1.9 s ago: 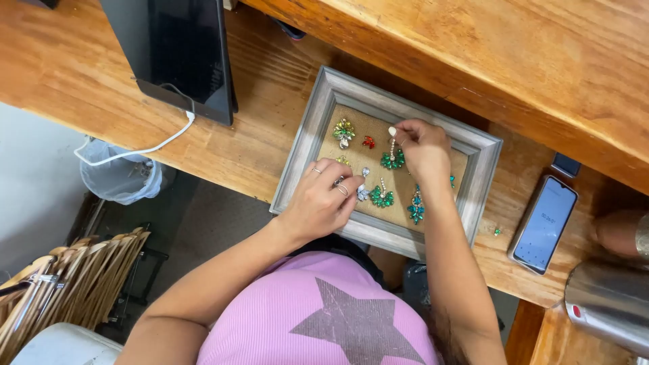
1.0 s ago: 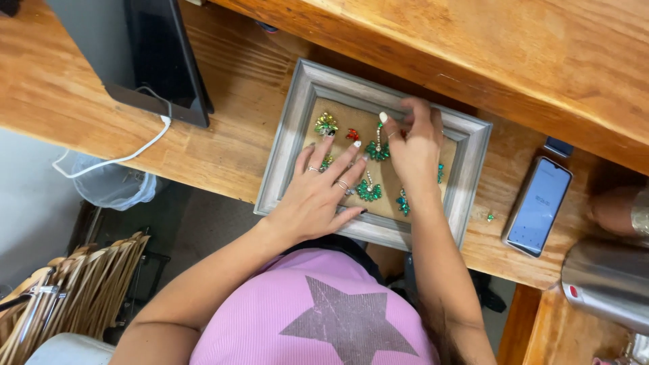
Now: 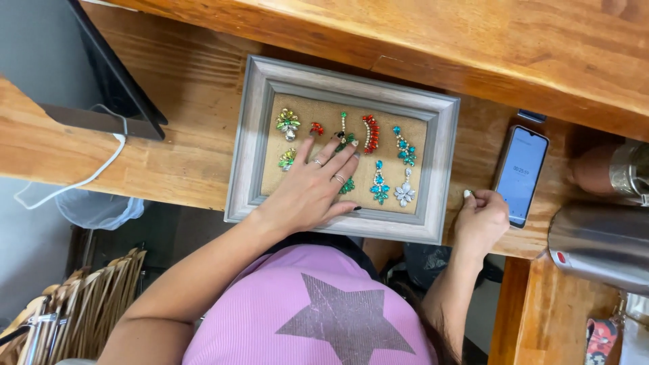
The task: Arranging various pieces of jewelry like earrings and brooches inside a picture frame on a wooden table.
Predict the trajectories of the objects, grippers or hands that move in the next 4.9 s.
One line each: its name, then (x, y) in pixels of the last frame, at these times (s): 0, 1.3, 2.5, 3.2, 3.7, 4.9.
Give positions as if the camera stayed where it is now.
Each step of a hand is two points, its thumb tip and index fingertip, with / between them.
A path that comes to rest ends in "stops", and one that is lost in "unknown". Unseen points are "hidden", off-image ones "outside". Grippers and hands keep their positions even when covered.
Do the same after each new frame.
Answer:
yellow-green crystal earring: (288, 159) (288, 159) (288, 159) (288, 163) (294, 160) (220, 151)
tiny green stud: (472, 197) (361, 166) stops
left hand: (358, 207)/(357, 158) (307, 187)/(308, 176) (288, 169)/(289, 150) (296, 170)/(285, 147) (302, 171)/(289, 149) (210, 148)/(211, 137)
right hand: (471, 198)/(478, 197) (363, 169)/(360, 165) (385, 165)/(384, 162) (410, 179)/(415, 177) (413, 177)/(415, 175) (403, 183)/(420, 178)

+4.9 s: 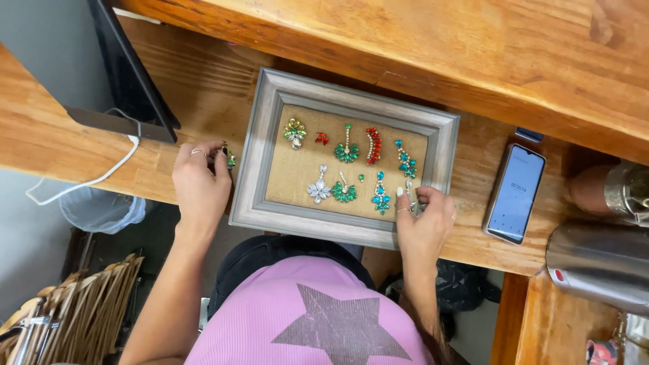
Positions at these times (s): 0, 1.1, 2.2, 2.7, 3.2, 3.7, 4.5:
teal crystal drop earring: (380, 195) (380, 195) (380, 195) (383, 179) (391, 184) (482, 175) (465, 192)
white crystal flower earring: (319, 188) hidden (298, 178) (213, 159) (216, 158) (215, 168) (215, 168)
white crystal flower earring: (412, 199) (458, 213) (451, 214) stops
left hand: (219, 155)/(220, 144) (328, 178)/(318, 164) (307, 179)/(296, 177) (233, 157)/(223, 154) (237, 148)/(225, 130) (308, 137)/(300, 113) (301, 141)/(296, 127)
right hand: (404, 195)/(420, 191) (449, 199)/(457, 200) (392, 186)/(397, 174) (379, 183)/(388, 176) (394, 180)/(400, 176) (485, 178)/(489, 173) (402, 162)/(408, 150)

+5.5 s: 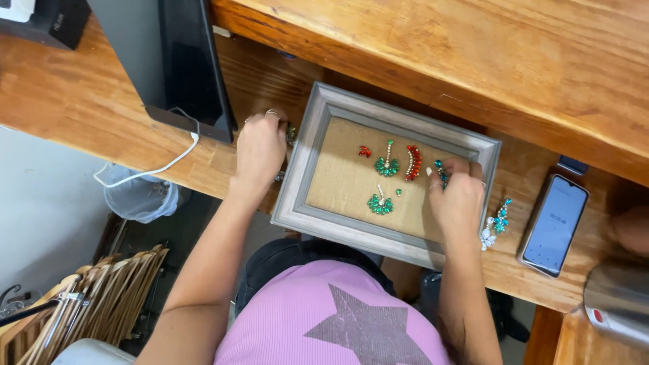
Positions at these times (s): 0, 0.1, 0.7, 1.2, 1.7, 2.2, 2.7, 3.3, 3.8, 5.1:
small red crystal earring: (364, 152) (364, 152) (364, 152) (366, 160) (368, 155) hidden hidden (372, 205) (248, 173) (254, 160)
green fan earring: (380, 203) (380, 203) (380, 203) (380, 203) (380, 203) (373, 199) (420, 200) (503, 183) (496, 181) (496, 181)
curved red crystal ear cuff: (414, 162) (414, 162) (414, 162) (414, 162) (414, 162) (414, 162) (414, 162) (414, 162) (414, 162) (429, 165)
curved teal crystal earring: (441, 172) (439, 167) (461, 201) (493, 192) (490, 197) (490, 197) (490, 197) hidden hidden hidden
left hand: (284, 127)/(281, 126) (281, 128)/(284, 123) (348, 156)/(356, 149) (357, 162)/(356, 152) (361, 162)/(358, 153) (361, 158)/(363, 160) (364, 154)/(364, 151) (357, 220)/(370, 217) (245, 173)/(247, 168) (387, 167)/(384, 153)
right hand: (435, 173)/(446, 166) (434, 172)/(445, 166) (483, 184)/(490, 185) (496, 191)/(498, 192) (391, 201)/(398, 192) (380, 191)/(385, 190) (443, 194)/(443, 193) (530, 182)/(525, 182) (528, 197)/(533, 185) (431, 155)/(438, 153)

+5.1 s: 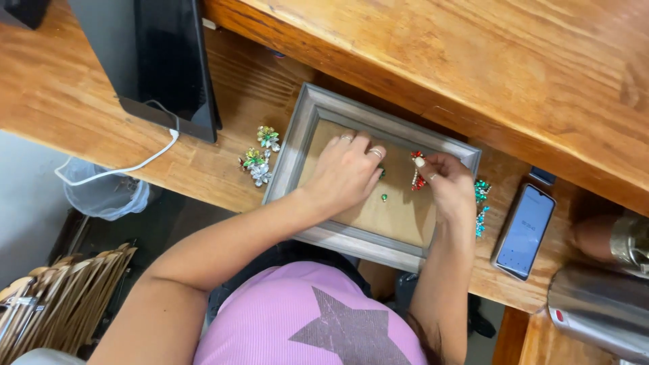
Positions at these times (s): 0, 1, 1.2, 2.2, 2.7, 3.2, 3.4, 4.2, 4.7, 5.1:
green fan earring with green top: (381, 172) (381, 167) (388, 167) (305, 225) (312, 205) (329, 216) (339, 208) (317, 195) stops
curved red crystal ear cuff: (418, 171) (471, 216) stops
left hand: (378, 172)/(375, 158) (373, 160)/(370, 147) (393, 172)/(381, 166) (319, 212)/(313, 208) (315, 190)/(316, 175) (333, 201)/(340, 186) (343, 197)/(351, 170) (323, 196)/(316, 174) (282, 165)/(283, 156) (260, 135)/(268, 132)
right hand: (419, 162)/(425, 160) (485, 215)/(492, 212) (448, 209)/(451, 205) (431, 222)/(435, 222) (424, 220)/(427, 223) (418, 214)/(427, 209) (354, 190)/(355, 169) (329, 170)/(329, 174) (330, 174)/(330, 171) (331, 173)/(335, 163)

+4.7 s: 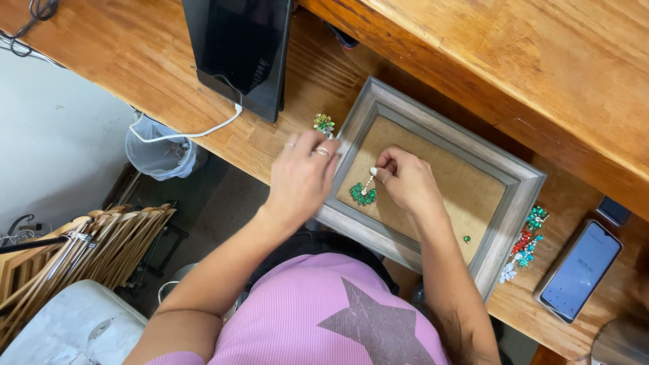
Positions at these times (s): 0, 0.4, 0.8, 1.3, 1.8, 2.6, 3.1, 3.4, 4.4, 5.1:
yellow-green crystal earring: (323, 125) (332, 127) (349, 131) (425, 173) (414, 166) hidden hidden (417, 162) stops
yellow-green crystal earring: hidden hidden hidden hidden (315, 146) (411, 170) (442, 199) (452, 180) stops
white crystal flower earring: (315, 159) (315, 159) (315, 159) (315, 159) (315, 159) (315, 159) (315, 159) (317, 156) (322, 147) (420, 225)
left hand: (335, 155)/(338, 146) (316, 122)/(324, 122) (338, 126)/(348, 125) (380, 139)/(392, 117) (312, 155)/(308, 144) (398, 172)/(399, 155) (435, 194)/(445, 169) (347, 154)/(358, 137) (321, 138)/(320, 132) (433, 208)/(436, 204)
right hand: (378, 173)/(378, 169) (380, 171)/(385, 163) (392, 168)/(401, 154) (430, 182)/(448, 166) (422, 173)/(424, 158) (448, 182)/(451, 166) (441, 203)/(457, 188) (453, 185)/(461, 180) (457, 177)/(463, 171) (443, 225)/(446, 220)

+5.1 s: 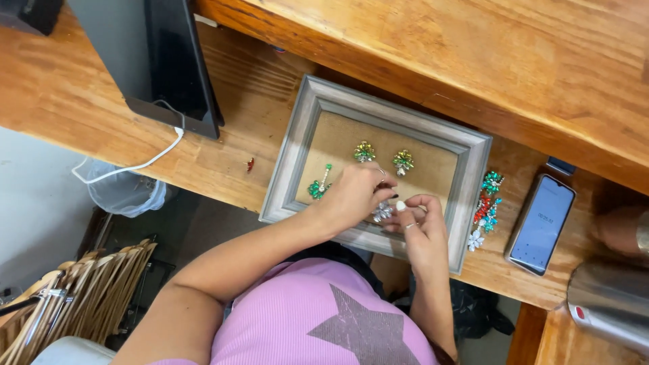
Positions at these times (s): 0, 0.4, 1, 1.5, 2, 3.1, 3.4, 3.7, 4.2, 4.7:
curved teal crystal earring: hidden hidden hidden hidden (500, 201) (418, 196) (413, 198) (412, 200) stops
white crystal flower earring: (382, 211) (383, 203) (381, 197) (382, 196) hidden (375, 194) (375, 193) (366, 196) (449, 204) (431, 178)
left hand: (392, 192)/(393, 187) (385, 183)/(385, 176) (381, 179)/(377, 174) (378, 176)/(377, 172) (373, 176)/(379, 171) (371, 181)/(372, 169) (365, 171)/(374, 162) (350, 187)/(358, 178) (338, 200)/(346, 196) (301, 178)/(312, 174)
right hand: (404, 206)/(408, 201) (403, 217)/(410, 210) (526, 193)/(527, 188) (484, 183)/(492, 182) (532, 189)/(539, 190) (410, 185)/(411, 185) (409, 186)/(412, 180) (373, 180)/(378, 172) (462, 182)/(471, 176) (437, 160)/(444, 157)

